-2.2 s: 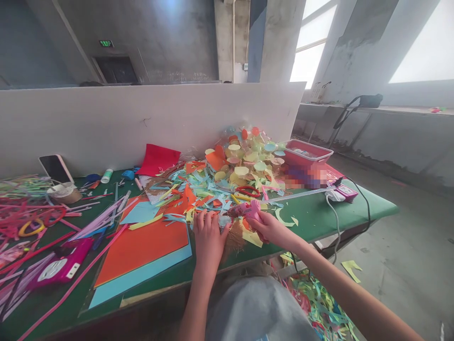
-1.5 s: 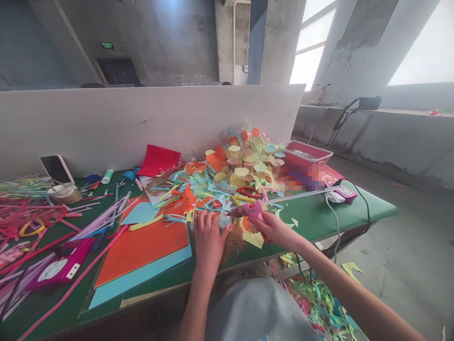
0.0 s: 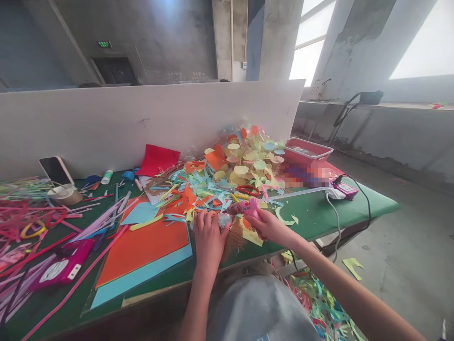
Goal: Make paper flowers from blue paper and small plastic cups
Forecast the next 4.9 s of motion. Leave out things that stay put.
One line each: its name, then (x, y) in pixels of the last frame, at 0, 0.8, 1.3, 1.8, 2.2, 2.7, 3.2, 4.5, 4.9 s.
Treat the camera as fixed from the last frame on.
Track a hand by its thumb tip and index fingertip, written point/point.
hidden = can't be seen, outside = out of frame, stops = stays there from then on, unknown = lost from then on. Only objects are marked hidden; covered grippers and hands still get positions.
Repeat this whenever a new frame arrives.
pink hot glue gun: (250, 208) (250, 209) (260, 199) (278, 191) (282, 197) (287, 197) stops
left hand: (226, 223)/(221, 218) (226, 223)/(221, 219) (215, 223)/(215, 215) (195, 228)/(191, 213) (199, 218)/(190, 216) (227, 207)/(224, 195) (226, 208)/(223, 189) (220, 214)/(222, 203) (222, 223)/(217, 210)
right hand: (244, 217)/(255, 224) (244, 218)/(257, 224) (254, 209)/(260, 216) (281, 199)/(281, 198) (288, 204)/(289, 202) (247, 195)/(245, 200) (231, 199)/(231, 205) (230, 204)/(233, 210) (233, 202)/(229, 208)

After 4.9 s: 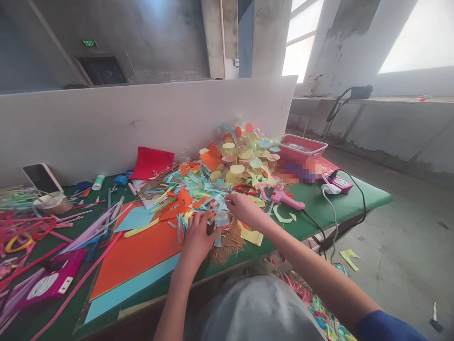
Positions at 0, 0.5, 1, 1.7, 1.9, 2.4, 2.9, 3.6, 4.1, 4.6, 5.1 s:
thin light blue paper strip: (221, 204) (223, 204) (226, 209) (223, 209) (223, 215) (215, 206) stops
left hand: (220, 225)/(214, 212) (219, 224)/(216, 215) (221, 226)/(217, 213) (217, 225)/(215, 212) (215, 227)/(212, 215) (215, 228)/(209, 219) stops
right hand: (230, 203)/(226, 209) (232, 200)/(225, 201) (236, 219)/(231, 197) (231, 220)/(229, 198) (250, 195)/(246, 186) (243, 204)/(239, 202) (237, 202)/(237, 204) (240, 201)/(238, 203) (244, 200)/(241, 204) (247, 198)/(242, 201) (244, 193)/(241, 196)

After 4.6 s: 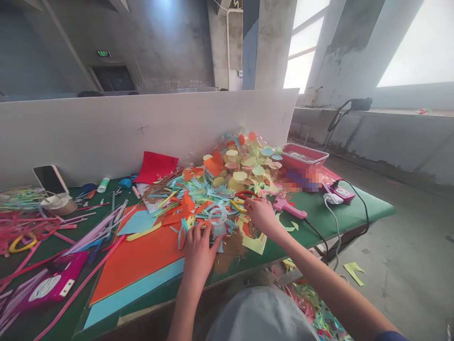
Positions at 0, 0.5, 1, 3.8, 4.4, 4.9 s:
triangular piece of light blue paper: (138, 223) (138, 223) (138, 223) (138, 217) (249, 220) (242, 224)
left hand: (217, 235)/(213, 227) (218, 235)/(214, 228) (217, 235)/(213, 228) (128, 241)/(128, 234) (234, 246)/(248, 237) (228, 244)/(236, 229)
right hand: (250, 205)/(244, 208) (247, 199)/(244, 202) (246, 210)/(237, 212) (257, 230)/(241, 228) (231, 257)/(223, 232) (239, 240)/(235, 219)

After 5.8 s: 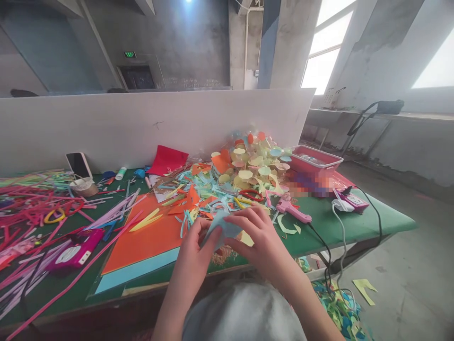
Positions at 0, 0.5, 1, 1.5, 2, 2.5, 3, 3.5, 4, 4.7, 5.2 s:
triangular piece of light blue paper: (223, 227) (219, 233) (215, 231) (222, 238) (225, 234) (229, 239) (229, 236) (230, 238) (233, 238) (233, 236) (230, 209)
right hand: (226, 239)/(223, 221) (234, 248)/(226, 241) (227, 249)/(224, 251) (230, 229)/(228, 231) (233, 226)/(228, 215) (232, 223)/(233, 233) (236, 220)/(234, 230) (236, 220)/(231, 225) (238, 219)/(237, 227) (238, 218)/(237, 227) (225, 232)/(223, 230)

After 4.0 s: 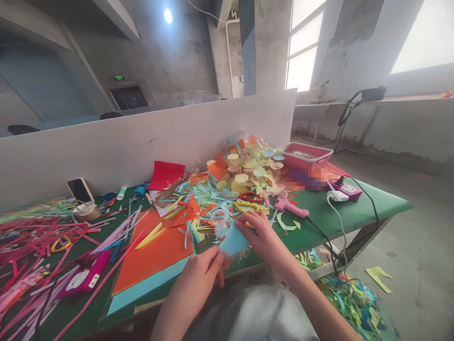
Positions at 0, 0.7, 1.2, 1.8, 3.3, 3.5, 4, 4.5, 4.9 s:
triangular piece of light blue paper: (233, 242) (233, 240) (226, 214) (230, 212) (218, 224) (218, 224) (222, 227) (220, 226) (234, 225)
left hand: (225, 250)/(223, 273) (225, 250)/(218, 277) (219, 235)/(219, 253) (226, 233)/(227, 249) (211, 228)/(213, 234) (210, 229)/(212, 237) (215, 232)/(214, 230) (212, 228)/(211, 240) (227, 229)/(228, 237)
right hand: (237, 223)/(236, 231) (236, 222)/(236, 231) (223, 236)/(222, 236) (226, 228)/(229, 245) (216, 243)/(222, 258) (216, 243)/(219, 254) (221, 233)/(227, 253) (252, 204)/(246, 212) (229, 223)/(238, 241)

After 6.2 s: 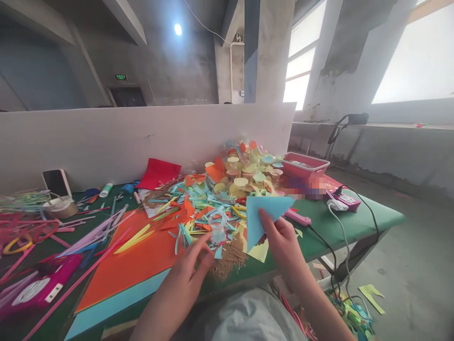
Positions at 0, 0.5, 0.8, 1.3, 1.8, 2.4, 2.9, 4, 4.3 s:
triangular piece of light blue paper: (262, 212) (247, 226) (237, 220) (244, 228) (237, 237) (231, 240) (220, 241) (229, 236) (221, 236)
left hand: (212, 253)/(211, 239) (243, 265)/(242, 277) (241, 249)/(242, 279) (247, 255)/(246, 285) (236, 267)/(235, 289) (225, 267)/(222, 291) (222, 238)/(219, 232) (218, 234)/(215, 236) (210, 230)/(209, 232)
right hand: (260, 210)/(266, 237) (243, 226)/(253, 255) (238, 228)/(241, 253) (243, 226)/(252, 252) (256, 221)/(281, 238) (260, 220)/(258, 236) (237, 237)/(238, 256) (241, 242)/(231, 242) (232, 239)/(224, 239)

